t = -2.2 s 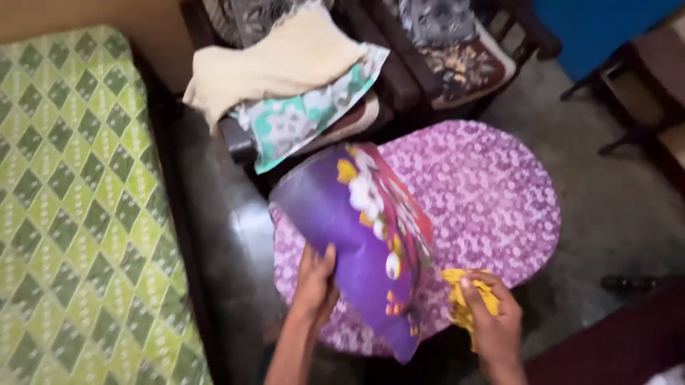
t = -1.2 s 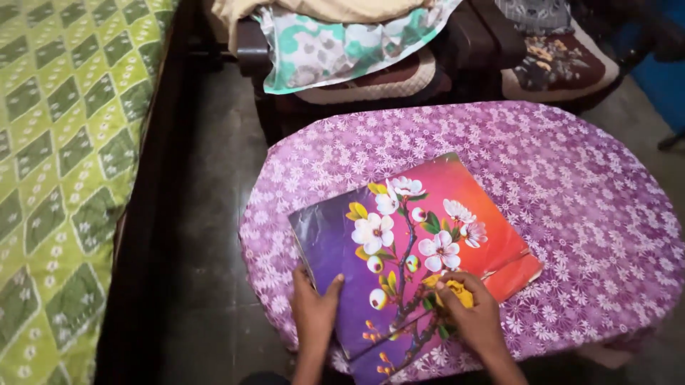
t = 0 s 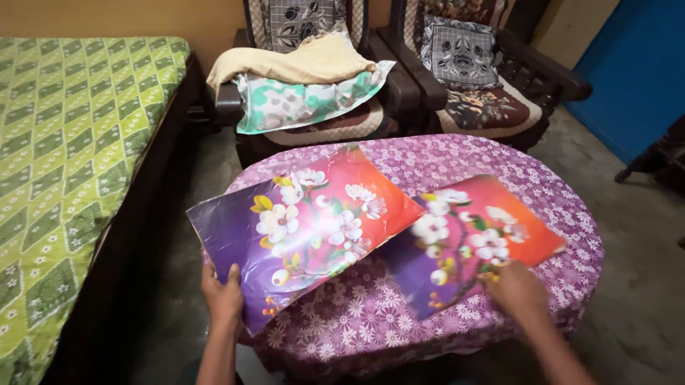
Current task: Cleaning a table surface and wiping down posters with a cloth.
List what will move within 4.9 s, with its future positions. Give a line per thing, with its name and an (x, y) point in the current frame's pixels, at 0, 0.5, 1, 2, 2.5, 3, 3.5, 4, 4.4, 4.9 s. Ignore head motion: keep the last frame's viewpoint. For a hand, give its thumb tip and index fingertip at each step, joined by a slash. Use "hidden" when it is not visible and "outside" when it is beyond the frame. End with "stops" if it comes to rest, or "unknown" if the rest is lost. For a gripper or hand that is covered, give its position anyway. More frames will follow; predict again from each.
creased purple-orange floral poster: (305, 229) (329, 243) (318, 241) (320, 242) (320, 242) (346, 222) (332, 237) stops
smooth purple-orange floral poster: (469, 242) (509, 229) (493, 230) stops
yellow cloth: (489, 278) (540, 266) (345, 263) (330, 282) (309, 314) (389, 232) (334, 304) (384, 253) (308, 311) (414, 215)
left hand: (237, 263)/(218, 248) (272, 272)/(239, 254) (280, 284)/(271, 260) (277, 287)/(270, 264) (277, 287)/(271, 263) (290, 299)/(286, 273) (311, 326)/(299, 293) stops
right hand: (480, 279)/(488, 277) (521, 270)/(534, 254) (341, 275)/(345, 247) (334, 293)/(324, 280) (308, 334)/(300, 311) (389, 238)/(395, 220) (338, 314)/(335, 289) (391, 262)/(385, 254) (328, 315)/(318, 295) (416, 231)/(413, 225)

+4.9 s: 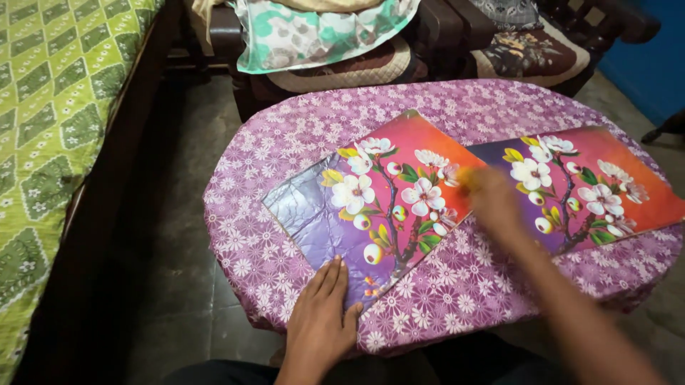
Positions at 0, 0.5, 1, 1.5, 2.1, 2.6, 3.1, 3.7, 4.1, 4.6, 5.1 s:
yellow cloth: (467, 178) (485, 176) (399, 226) (346, 272) (353, 231) (410, 200) (462, 166) (442, 175) (408, 202) stops
left hand: (359, 305)/(341, 264) (360, 304)/(342, 263) (369, 309)/(328, 256) (369, 313)/(331, 260) (367, 309)/(326, 259) (367, 311)/(326, 257) (367, 308)/(328, 258) (374, 312)/(332, 259) (362, 288)/(327, 264) (332, 276)/(300, 242) (287, 234)/(270, 209)
right hand: (469, 196)/(465, 189) (490, 194)/(472, 177) (417, 246)/(399, 224) (369, 288)/(349, 264) (379, 241)/(361, 223) (411, 224)/(408, 206) (456, 177)/(456, 162) (440, 187)/(441, 168) (407, 215)/(410, 190) stops

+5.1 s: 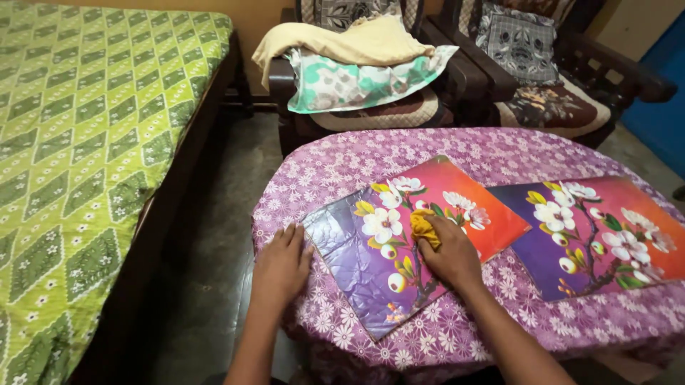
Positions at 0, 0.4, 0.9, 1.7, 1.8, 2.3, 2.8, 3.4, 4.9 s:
yellow cloth: (424, 227) (423, 225) (325, 216) (342, 285) (365, 311) (311, 210) (381, 344) (347, 233) (364, 205)
left hand: (314, 250)/(299, 226) (310, 240)/(298, 217) (302, 240)/(300, 218) (301, 240)/(299, 220) (301, 239)/(299, 219) (301, 238)/(298, 218) (301, 239)/(298, 219) (322, 263)/(286, 231) (326, 276)/(286, 237)
right hand: (421, 241)/(428, 217) (424, 239)/(427, 212) (340, 227)/(329, 204) (358, 279)/(346, 281) (377, 296)/(367, 298) (325, 206)/(312, 200) (404, 335)/(392, 338) (342, 233)/(339, 220) (360, 216)/(349, 210)

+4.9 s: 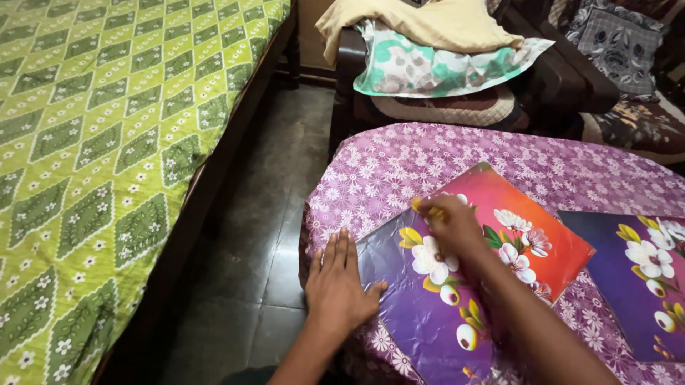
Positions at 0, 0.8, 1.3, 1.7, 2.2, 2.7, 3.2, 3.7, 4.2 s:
yellow cloth: (430, 211) (413, 230) (435, 202) (422, 202) (460, 191) (491, 186) (493, 172) (484, 185) (372, 269)
right hand: (423, 222)/(413, 213) (407, 231)/(402, 224) (419, 212)/(418, 207) (410, 208)/(411, 204) (440, 200)/(437, 194) (471, 191)/(469, 182) (477, 175)/(478, 170) (475, 187)/(468, 180) (374, 270)/(366, 259)

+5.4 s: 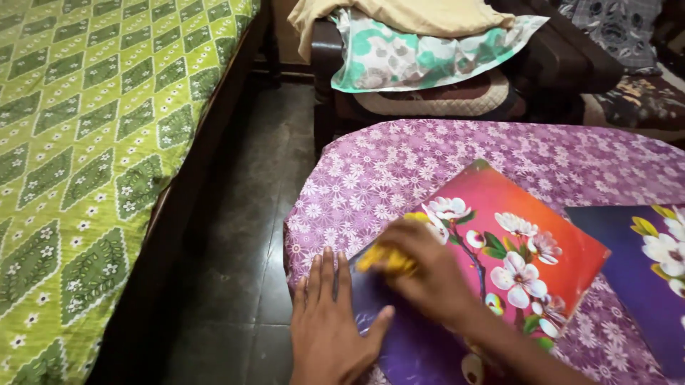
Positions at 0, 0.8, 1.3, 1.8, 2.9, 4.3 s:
creased purple-orange floral poster: (473, 282) (473, 282) (473, 282) (473, 282) (473, 282) (454, 302)
yellow cloth: (386, 260) (435, 213) (482, 173) (471, 161) (476, 164) (410, 274)
left hand: (386, 313)/(336, 250) (401, 323)/(340, 255) (401, 322)/(342, 251) (400, 321)/(340, 248) (402, 319)/(343, 246) (356, 299)/(350, 264)
right hand: (393, 266)/(387, 233) (437, 221)/(422, 201) (483, 179)/(469, 163) (465, 182)/(464, 165) (484, 175)/(473, 155) (414, 291)/(416, 260)

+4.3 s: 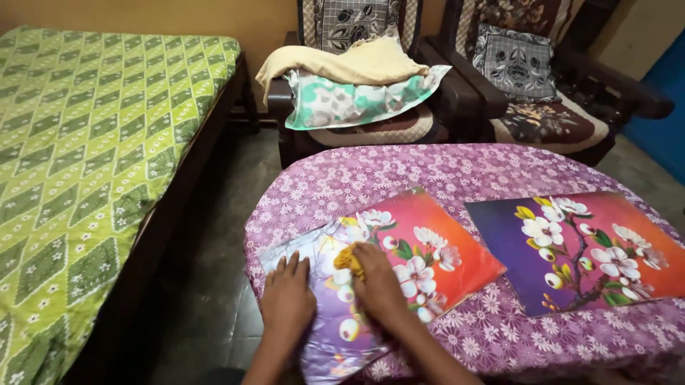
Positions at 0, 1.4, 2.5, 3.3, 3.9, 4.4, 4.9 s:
yellow cloth: (349, 261) (427, 216) (387, 281) (366, 242) (355, 325) (341, 230) (399, 214)
left hand: (306, 285)/(301, 257) (316, 257)/(295, 240) (321, 263)/(308, 237) (308, 252)/(294, 237) (307, 251)/(296, 235) (320, 262)/(314, 240) (324, 262)/(316, 238)
right hand: (353, 275)/(353, 249) (430, 222)/(425, 211) (393, 288)/(386, 272) (374, 253)/(361, 247) (375, 323)/(353, 316) (357, 236)/(349, 227) (402, 221)/(393, 214)

